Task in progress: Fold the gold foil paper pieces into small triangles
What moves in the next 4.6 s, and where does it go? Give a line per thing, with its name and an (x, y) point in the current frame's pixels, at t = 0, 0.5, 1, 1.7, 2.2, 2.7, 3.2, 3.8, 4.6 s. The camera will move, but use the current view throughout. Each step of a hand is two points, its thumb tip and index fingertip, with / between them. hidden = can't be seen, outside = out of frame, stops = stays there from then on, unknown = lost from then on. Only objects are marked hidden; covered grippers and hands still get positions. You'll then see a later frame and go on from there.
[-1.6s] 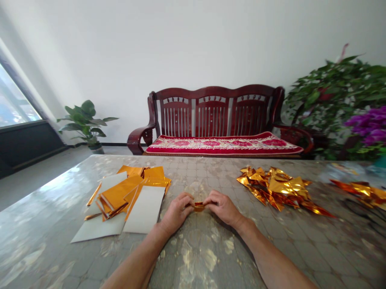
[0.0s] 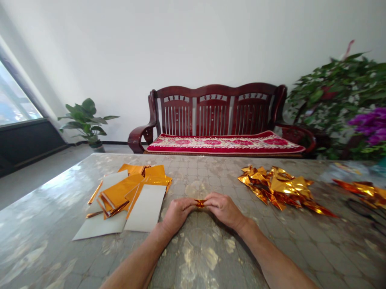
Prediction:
left hand: (197, 206)/(202, 205) (197, 207)/(202, 207) (196, 205)/(200, 206) (194, 203)/(198, 205) (195, 203)/(196, 209) (196, 205)/(195, 212) (196, 209)/(197, 214) (195, 204)/(198, 208) (194, 203)/(199, 200)
right hand: (207, 205)/(200, 207) (205, 207)/(199, 208) (205, 206)/(198, 207) (205, 204)/(198, 193) (205, 203)/(201, 204) (203, 205)/(199, 208) (203, 208)/(202, 215) (202, 203)/(198, 206) (204, 202)/(197, 199)

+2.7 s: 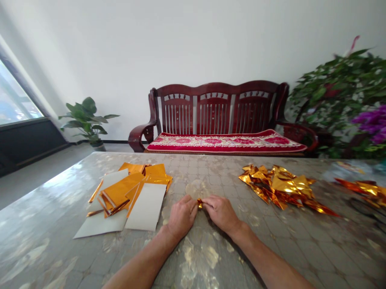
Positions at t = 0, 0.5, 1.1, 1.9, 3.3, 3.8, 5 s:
left hand: (196, 204)/(196, 211) (196, 207)/(197, 213) (196, 203)/(199, 207) (195, 201)/(199, 199) (194, 201)/(197, 199) (194, 203)/(199, 200) (191, 203)/(193, 206)
right hand: (204, 203)/(200, 206) (204, 207)/(202, 214) (203, 202)/(199, 205) (205, 201)/(197, 198) (204, 204)/(199, 202) (207, 205)/(200, 203) (208, 202)/(203, 203)

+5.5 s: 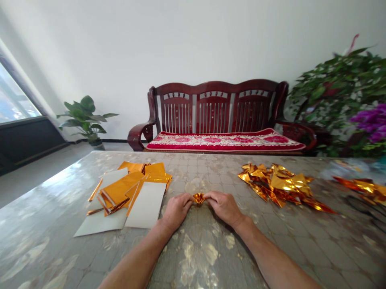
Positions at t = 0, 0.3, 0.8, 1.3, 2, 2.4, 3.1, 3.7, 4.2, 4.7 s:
right hand: (208, 198)/(202, 198) (208, 199)/(201, 192) (204, 200)/(200, 197) (204, 200)/(199, 199) (202, 202)/(196, 204) (202, 203)/(197, 207) (203, 202)/(197, 205) (206, 197)/(199, 189) (202, 201)/(200, 200) (202, 199)/(201, 202)

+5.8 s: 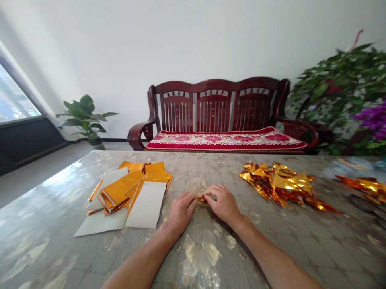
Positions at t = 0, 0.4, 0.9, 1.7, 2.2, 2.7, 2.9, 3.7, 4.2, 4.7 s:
left hand: (197, 199)/(199, 201) (193, 195)/(195, 196) (192, 196)/(194, 197) (192, 200)/(198, 197) (193, 200)/(194, 205) (197, 202)/(199, 204) (196, 201)/(197, 201) (196, 200)/(197, 205) (191, 206)/(197, 207) (193, 197)/(195, 200)
right hand: (206, 195)/(204, 199) (212, 199)/(206, 192) (209, 198)/(200, 196) (207, 197)/(204, 199) (205, 198)/(202, 200) (204, 199)/(200, 199) (206, 198)/(200, 192) (204, 200)/(198, 202) (203, 203)/(197, 204) (208, 197)/(202, 195)

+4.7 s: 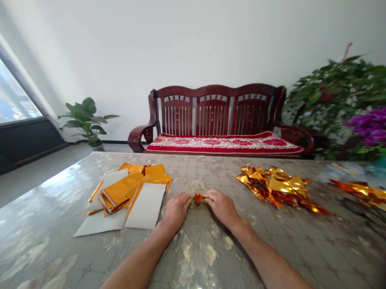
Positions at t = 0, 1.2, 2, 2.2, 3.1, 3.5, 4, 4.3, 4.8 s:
folded gold foil piece: (198, 198) (198, 200) (225, 176) (245, 180) hidden hidden hidden hidden hidden
left hand: (191, 199)/(193, 202) (190, 200)/(194, 204) (187, 198)/(191, 198) (188, 198)/(191, 201) (187, 198)/(191, 200) (185, 195)/(190, 196) (159, 179)/(162, 176) (152, 196)/(151, 187) (151, 194)/(152, 198)
right hand: (206, 199)/(200, 197) (208, 200)/(203, 205) (232, 182)/(228, 180) (252, 177)/(248, 176) (299, 187)/(293, 179) (229, 188)/(220, 188) (227, 193)/(219, 193) stops

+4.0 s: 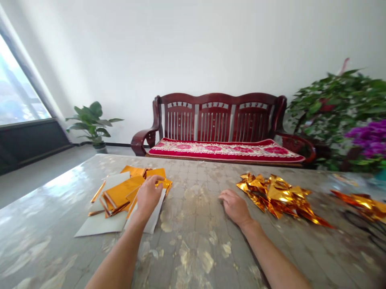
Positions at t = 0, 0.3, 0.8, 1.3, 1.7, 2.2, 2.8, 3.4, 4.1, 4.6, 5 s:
white-backed foil sheet: (147, 210) (147, 210) (146, 212) (145, 212) (146, 211) (175, 218) (184, 217) (200, 200) (200, 198) stops
left hand: (159, 183)/(162, 180) (152, 199)/(152, 191) (151, 198)/(151, 202) (150, 201)/(150, 198) (148, 198)/(150, 201) (178, 204)/(179, 207) (198, 233)/(198, 222) (198, 216)/(200, 210) (199, 216)/(199, 212) (198, 211)/(200, 208) (198, 208)/(199, 210)
right hand: (227, 199)/(218, 200) (226, 199)/(219, 200) (225, 199)/(219, 200) (225, 198)/(218, 200) (224, 199)/(218, 200) (224, 198)/(217, 200) (200, 217)/(190, 210) (211, 206)/(209, 206) (210, 210)/(210, 212) (210, 207)/(206, 210) (209, 209)/(204, 206)

